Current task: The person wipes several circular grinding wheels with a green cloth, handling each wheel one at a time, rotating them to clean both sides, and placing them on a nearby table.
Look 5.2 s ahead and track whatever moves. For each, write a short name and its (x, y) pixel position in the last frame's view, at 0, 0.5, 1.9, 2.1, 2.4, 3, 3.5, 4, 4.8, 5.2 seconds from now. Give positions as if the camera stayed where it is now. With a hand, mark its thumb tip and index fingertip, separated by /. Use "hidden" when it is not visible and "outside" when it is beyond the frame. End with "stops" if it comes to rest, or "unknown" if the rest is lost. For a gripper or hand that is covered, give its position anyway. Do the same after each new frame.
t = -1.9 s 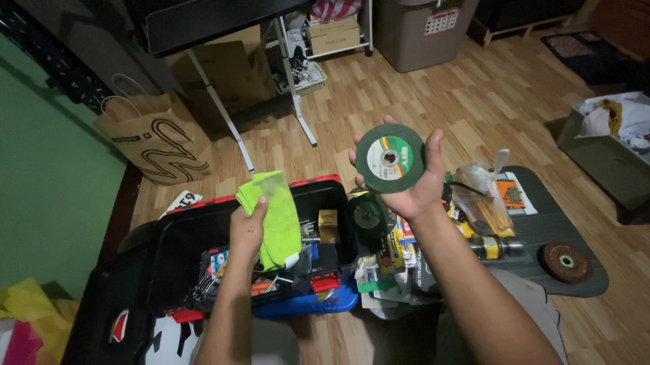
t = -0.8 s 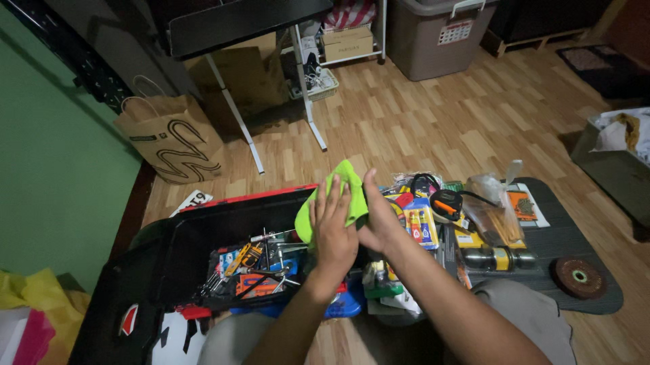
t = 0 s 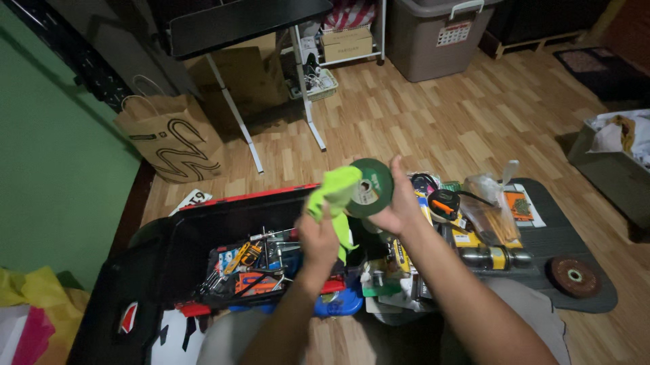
lime green cloth: (336, 201) (339, 177) (341, 202) (344, 203) (351, 209) (335, 213) (302, 192) (339, 191) (349, 204) (309, 194)
dark green grinding wheel: (367, 188) (367, 184) (368, 175) (369, 175) (370, 176) (370, 176) (355, 183) (361, 182) (370, 180) (367, 181)
left hand: (326, 201)/(329, 193) (360, 197)/(358, 166) (354, 215)/(358, 196) (358, 215)/(360, 199) (364, 221)/(365, 203) (312, 190)/(322, 187) (288, 179)/(292, 171) (357, 211)/(366, 178) (343, 196)/(353, 199) (286, 183)/(300, 174)
right hand: (400, 156)/(356, 159) (395, 152)/(355, 155) (397, 150)/(361, 149) (397, 152)/(362, 149) (401, 152)/(356, 157) (401, 149)/(359, 151) (382, 151)/(342, 162) (380, 157)/(340, 161) (400, 147)/(360, 151) (398, 143)/(352, 150)

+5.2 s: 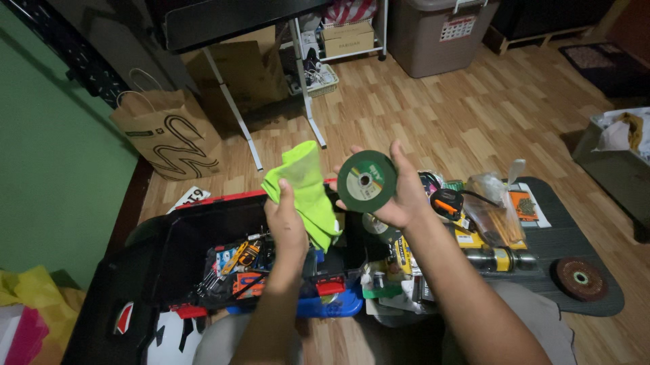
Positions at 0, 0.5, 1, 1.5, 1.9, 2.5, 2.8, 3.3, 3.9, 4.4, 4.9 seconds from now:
lime green cloth: (307, 193) (337, 181) (339, 180) (342, 183) (358, 195) (326, 207) (311, 200) (327, 212) (313, 210) (305, 208) (302, 205)
dark green grinding wheel: (367, 180) (359, 190) (358, 191) (362, 188) (372, 175) (385, 159) (387, 156) (375, 158) (387, 174) (383, 184) (367, 192)
left hand: (283, 182)/(297, 173) (344, 204)/(339, 167) (346, 203)/(340, 173) (345, 207)/(342, 179) (361, 218)/(361, 190) (296, 193)/(312, 191) (291, 186)/(306, 180) (315, 189)/(326, 186) (283, 184)/(296, 183) (276, 184)/(289, 179) (277, 183)/(288, 180)
right hand: (399, 141)/(352, 148) (379, 153)/(350, 162) (381, 154)/(356, 166) (386, 151)/(365, 156) (406, 148)/(384, 159) (413, 153)/(388, 146) (405, 151)/(376, 141) (393, 151)/(363, 144) (386, 153)/(374, 150) (389, 162)/(363, 164) (390, 160)/(349, 168)

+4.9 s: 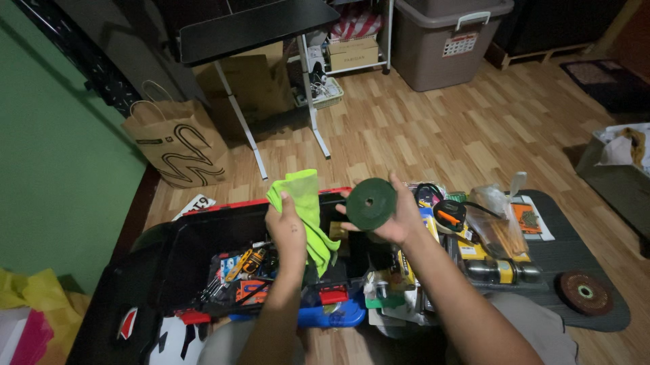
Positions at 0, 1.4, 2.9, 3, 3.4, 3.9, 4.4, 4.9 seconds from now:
lime green cloth: (307, 215) (353, 232) (359, 244) (356, 242) (316, 219) (340, 219) (351, 233) (318, 218)
dark green grinding wheel: (371, 203) (366, 203) (372, 193) (372, 192) (361, 199) (354, 208) (363, 192) (372, 197)
left hand: (283, 193)/(293, 190) (372, 239)/(373, 224) (343, 208)/(355, 211) (337, 205)/(349, 207) (286, 197)/(299, 193) (327, 210)/(338, 200) (330, 214)/(339, 209) (283, 201)/(300, 194)
right hand: (394, 172)/(353, 180) (390, 168)/(349, 182) (391, 166)/(365, 172) (394, 165)/(364, 170) (383, 171)/(351, 176) (367, 184)/(339, 190) (375, 184)/(364, 184) (400, 167)/(361, 172)

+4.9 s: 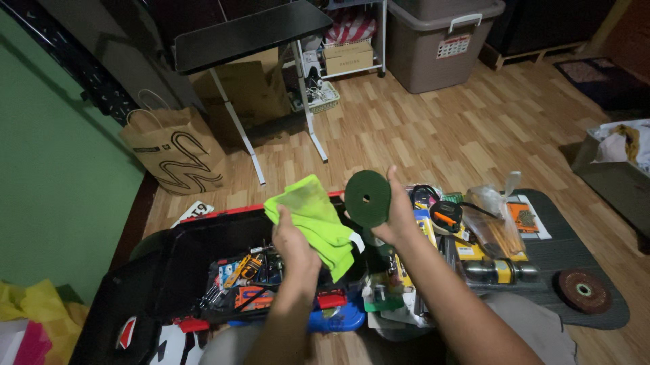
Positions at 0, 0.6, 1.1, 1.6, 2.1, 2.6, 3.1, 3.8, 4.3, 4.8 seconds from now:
lime green cloth: (315, 220) (313, 220) (329, 227) (324, 229) (316, 227) (303, 218) (310, 220) (313, 225) (317, 228) (338, 234)
dark green grinding wheel: (368, 198) (375, 199) (351, 212) (344, 221) (352, 206) (371, 190) (400, 187) (505, 214) (592, 255) (606, 285)
left hand: (280, 204)/(297, 197) (278, 204)/(295, 193) (310, 200)/(321, 194) (303, 206)/(310, 202) (285, 207)/(293, 200) (265, 206)/(283, 191) (271, 206)/(291, 191) (280, 208)/(298, 194) (287, 209)/(306, 196) (319, 203)/(336, 193)
right hand: (395, 168)/(357, 173) (395, 166)/(361, 170) (346, 208)/(354, 194) (344, 202)/(349, 202) (366, 188)/(369, 185) (388, 181)/(390, 172) (427, 181)/(425, 176) (543, 214)/(542, 209) (625, 267)/(625, 264) (627, 308)/(629, 302)

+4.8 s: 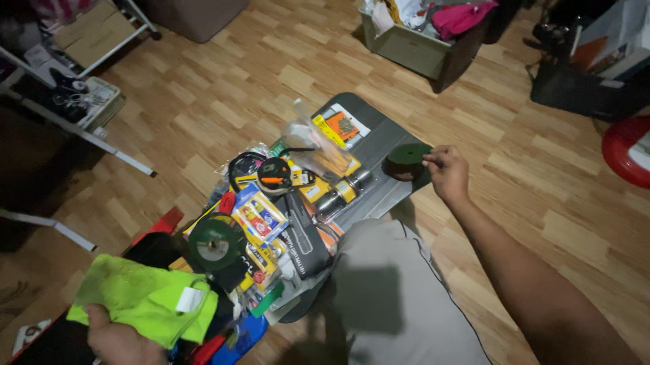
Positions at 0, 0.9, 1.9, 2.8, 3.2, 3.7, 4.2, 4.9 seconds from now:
lime green cloth: (147, 299) (351, 186) (372, 177) (371, 173) (373, 174) (312, 183) (206, 243) (97, 318)
left hand: (83, 296)/(111, 259) (373, 166)/(358, 159) (391, 156)/(386, 154) (391, 149)/(384, 148) (384, 140)/(374, 139) (302, 142)/(307, 143) (165, 208)/(189, 200) (60, 316)/(68, 297)
right hand: (428, 163)/(427, 158) (427, 178)/(428, 168) (424, 160)/(424, 167) (426, 152)/(431, 155) (405, 153)/(409, 151) (332, 157)/(324, 146) (215, 202)/(210, 195) (145, 242)/(136, 235)

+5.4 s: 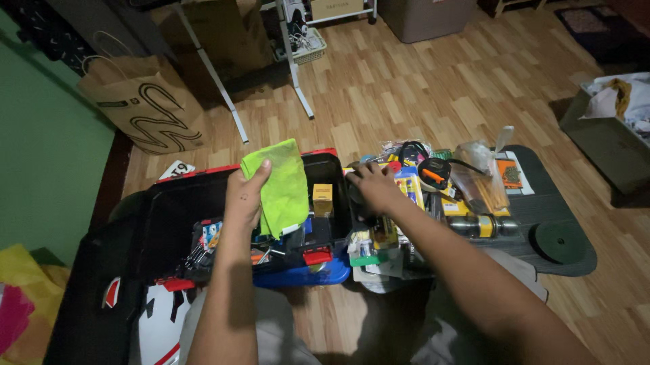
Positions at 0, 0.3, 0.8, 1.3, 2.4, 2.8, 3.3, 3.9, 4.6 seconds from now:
lime green cloth: (280, 186) (277, 187) (277, 187) (290, 187) (340, 171) (309, 179) (339, 216) (327, 214) (327, 201)
dark green grinding wheel: (363, 189) (361, 190) (363, 186) (354, 173) (350, 184) (343, 192) (354, 203) (336, 199) (340, 193)
left hand: (268, 164)/(275, 161) (265, 165)/(271, 160) (264, 164)/(271, 162) (276, 164)/(278, 158) (331, 197)/(342, 173) (300, 165)/(307, 156) (343, 186)/(333, 189) (312, 170)/(322, 178) (328, 170)/(323, 169)
right hand: (365, 220)/(348, 175) (366, 214)/(345, 177) (368, 212)/(357, 167) (376, 155)/(341, 155) (369, 153)/(344, 160) (352, 170)/(343, 180) (348, 175)/(346, 186) (343, 173)/(335, 188) (354, 159)/(353, 184)

